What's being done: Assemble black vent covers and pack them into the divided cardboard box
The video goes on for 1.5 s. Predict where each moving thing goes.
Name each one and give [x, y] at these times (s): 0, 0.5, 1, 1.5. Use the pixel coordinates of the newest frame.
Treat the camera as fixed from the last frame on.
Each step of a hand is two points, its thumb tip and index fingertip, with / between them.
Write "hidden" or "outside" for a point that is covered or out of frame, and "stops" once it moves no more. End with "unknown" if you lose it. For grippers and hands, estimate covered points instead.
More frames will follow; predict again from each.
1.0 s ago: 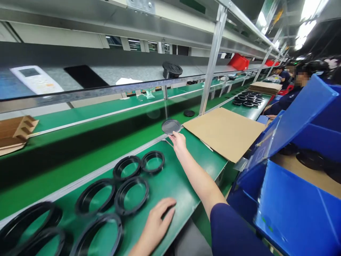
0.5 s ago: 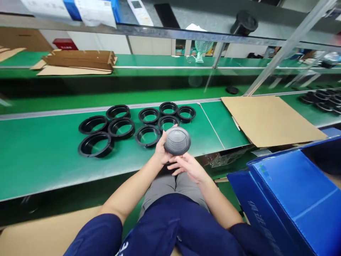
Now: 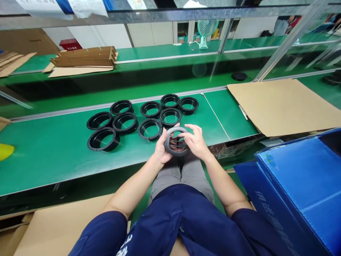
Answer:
round black vent cover: [177, 142] [182, 136] [183, 129] [187, 100]
left hand: [166, 126]/[178, 125] [169, 122]/[185, 123] [174, 117]/[188, 119] [178, 114]/[195, 120]
right hand: [184, 137]/[178, 136] [196, 130]/[186, 130] [189, 139]/[186, 127] [181, 112]/[186, 95]

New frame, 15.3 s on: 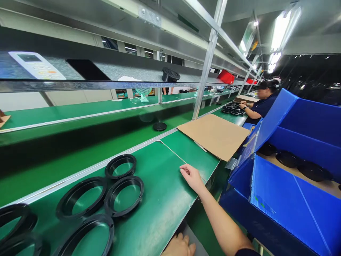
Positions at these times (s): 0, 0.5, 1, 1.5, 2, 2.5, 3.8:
round black vent cover: [159, 127] [159, 127] [156, 130] [166, 180] outside [156, 248] [120, 196]
right hand: [182, 170]/[180, 170] [163, 128]/[164, 129] [158, 125]/[158, 127] [179, 184]/[182, 184] [167, 240]/[159, 223] [170, 226]/[153, 230] [122, 218]/[121, 179]

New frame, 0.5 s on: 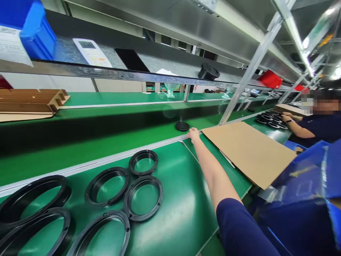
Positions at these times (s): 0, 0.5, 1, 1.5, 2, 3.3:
round black vent cover: [182, 126] [179, 128] [192, 195] outside outside [141, 195]
right hand: [188, 128]/[188, 128] [182, 123]/[182, 125] [207, 206]/[208, 204] outside/[180, 250] outside/[172, 254] [140, 220]/[143, 176]

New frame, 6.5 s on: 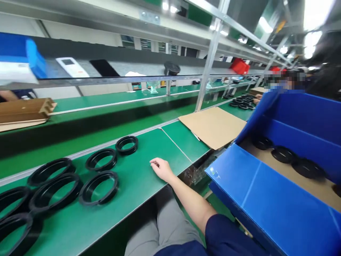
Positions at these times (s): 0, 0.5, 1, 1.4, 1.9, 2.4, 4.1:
bunch of black plastic rings: [298, 162] [298, 162] [298, 162] [298, 162] [301, 173] [303, 183] [210, 80]
right hand: [152, 165]/[150, 164] [239, 235]/[226, 222] [295, 225]/[300, 182] [281, 215]/[297, 183] unknown

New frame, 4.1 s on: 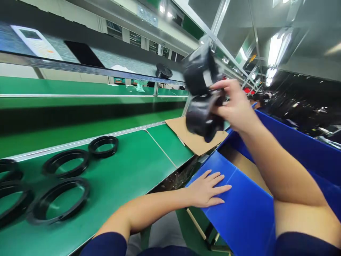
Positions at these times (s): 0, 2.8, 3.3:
bunch of black plastic rings: [202, 92] [153, 140] [153, 140]
left hand: [224, 205]/[230, 187] [151, 189]/[156, 183] [152, 192]/[157, 184]

